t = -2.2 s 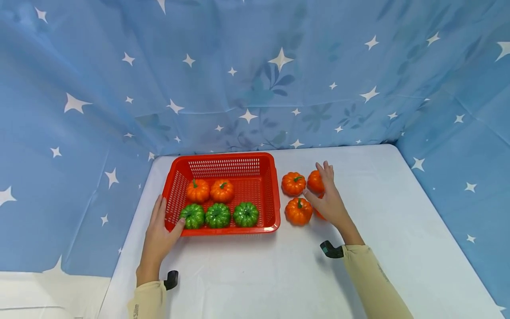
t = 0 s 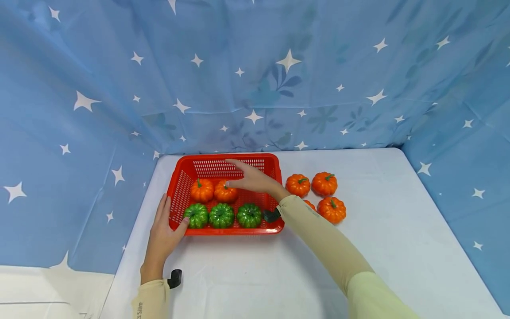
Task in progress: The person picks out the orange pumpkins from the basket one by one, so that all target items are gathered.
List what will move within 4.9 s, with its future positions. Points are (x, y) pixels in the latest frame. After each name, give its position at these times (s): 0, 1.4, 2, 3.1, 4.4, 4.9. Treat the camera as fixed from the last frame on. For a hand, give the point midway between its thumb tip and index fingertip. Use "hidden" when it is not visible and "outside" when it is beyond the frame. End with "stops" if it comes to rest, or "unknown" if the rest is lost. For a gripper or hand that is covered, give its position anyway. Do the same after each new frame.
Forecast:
small orange pumpkin: (226, 191) (226, 190) (229, 186) (260, 168) (326, 167) (353, 169)
right hand: (229, 172) (229, 190) (232, 185) (263, 165) (334, 164) (361, 166)

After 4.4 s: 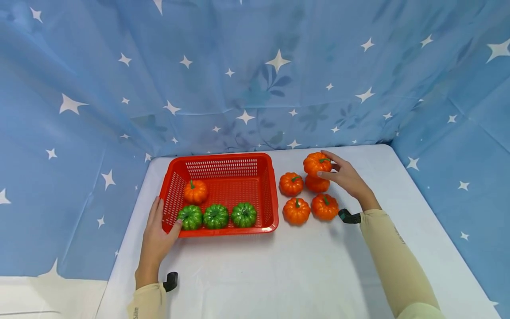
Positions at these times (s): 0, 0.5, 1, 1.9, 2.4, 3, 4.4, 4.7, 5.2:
small orange pumpkin: (317, 165) (343, 166) (346, 177) (342, 180) stops
right hand: (325, 162) (352, 163) (354, 174) (354, 174) (359, 162) (332, 150) (240, 162) (228, 169) unknown

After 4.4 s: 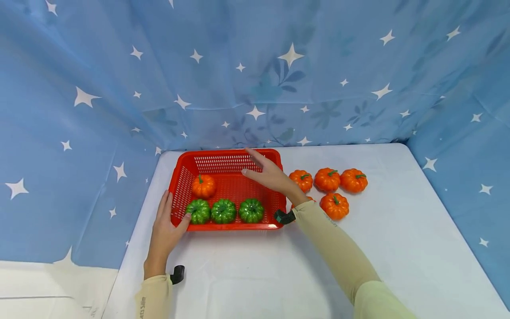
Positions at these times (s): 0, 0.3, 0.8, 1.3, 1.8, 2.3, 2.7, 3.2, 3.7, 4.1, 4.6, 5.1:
small orange pumpkin: (203, 186) (203, 186) (203, 186) (203, 186) (202, 186) (202, 186) (201, 186) (205, 181) (221, 170) (234, 169) (254, 170) (277, 173)
right hand: (248, 159) (237, 166) unknown

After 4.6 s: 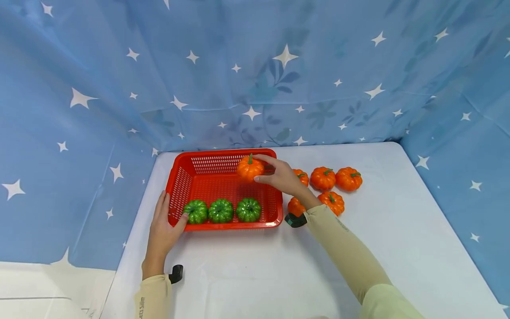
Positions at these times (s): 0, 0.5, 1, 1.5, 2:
small orange pumpkin: (250, 169) (273, 172) (301, 177) (335, 182) (362, 193)
right hand: (258, 168) (281, 171) (310, 176) (345, 180) (373, 193)

